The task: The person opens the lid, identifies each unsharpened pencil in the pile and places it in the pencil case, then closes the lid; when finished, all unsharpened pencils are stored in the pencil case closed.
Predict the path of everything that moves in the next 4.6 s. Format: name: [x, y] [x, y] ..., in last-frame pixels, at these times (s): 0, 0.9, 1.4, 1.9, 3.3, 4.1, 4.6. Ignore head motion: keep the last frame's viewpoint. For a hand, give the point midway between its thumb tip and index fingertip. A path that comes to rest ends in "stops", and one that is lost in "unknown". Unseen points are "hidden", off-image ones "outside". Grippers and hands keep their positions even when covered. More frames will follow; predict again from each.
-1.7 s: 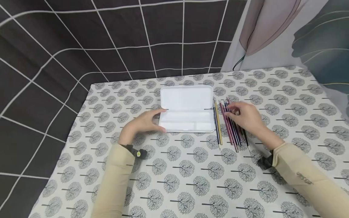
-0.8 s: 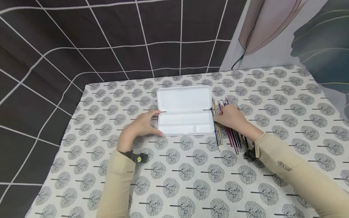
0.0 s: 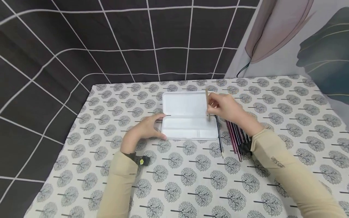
yellow pencil: [208, 105] [188, 119] stops
red striped pencil: [230, 132] [230, 132] [230, 132] [228, 129] [202, 106] [188, 120] [188, 121]
right hand: [210, 107] [197, 120] [228, 123] [229, 130] [203, 109] [192, 123] [193, 122]

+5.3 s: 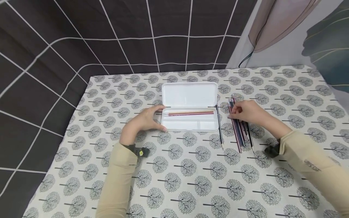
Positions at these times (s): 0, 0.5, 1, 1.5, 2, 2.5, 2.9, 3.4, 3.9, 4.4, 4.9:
red striped pencil: [236, 129] [234, 127] [224, 94] [206, 98] [188, 115] stops
right hand: [233, 116] [232, 115] [226, 86] [206, 92] [187, 117] [187, 116] [190, 115] [214, 111] [235, 118] [236, 120] [234, 116]

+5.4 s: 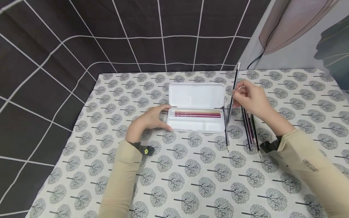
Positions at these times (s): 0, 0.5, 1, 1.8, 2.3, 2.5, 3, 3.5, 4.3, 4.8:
dark blue striped pencil: [233, 94] [221, 100] [202, 104] [194, 117] stops
dark blue striped pencil: [246, 127] [246, 127] [246, 127] [246, 127] [246, 127] [246, 127] [246, 127] [245, 125] [221, 95] [200, 104]
right hand: [236, 92] [225, 101] [207, 108] [198, 118] [200, 118] [215, 114] [247, 119] [246, 121] [224, 96] [204, 108]

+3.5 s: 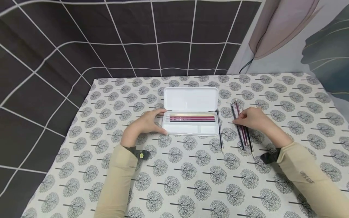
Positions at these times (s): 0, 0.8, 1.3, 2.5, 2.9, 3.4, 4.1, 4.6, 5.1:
dark blue striped pencil: [238, 127] [215, 98] [195, 107] [191, 121] stops
red striped pencil: [242, 124] [242, 124] [242, 124] [242, 124] [242, 124] [240, 123] [242, 111] [223, 92] [199, 104]
right hand: [239, 123] [217, 99] [198, 111] [223, 118] [244, 123] [242, 123] [244, 112] [223, 100] [204, 110]

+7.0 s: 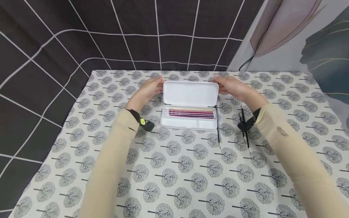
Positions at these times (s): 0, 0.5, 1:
white plastic pencil case: [190, 106] [191, 113] [191, 117]
left hand: [166, 79] [169, 97] [171, 128]
right hand: [215, 79] [217, 105] [215, 130]

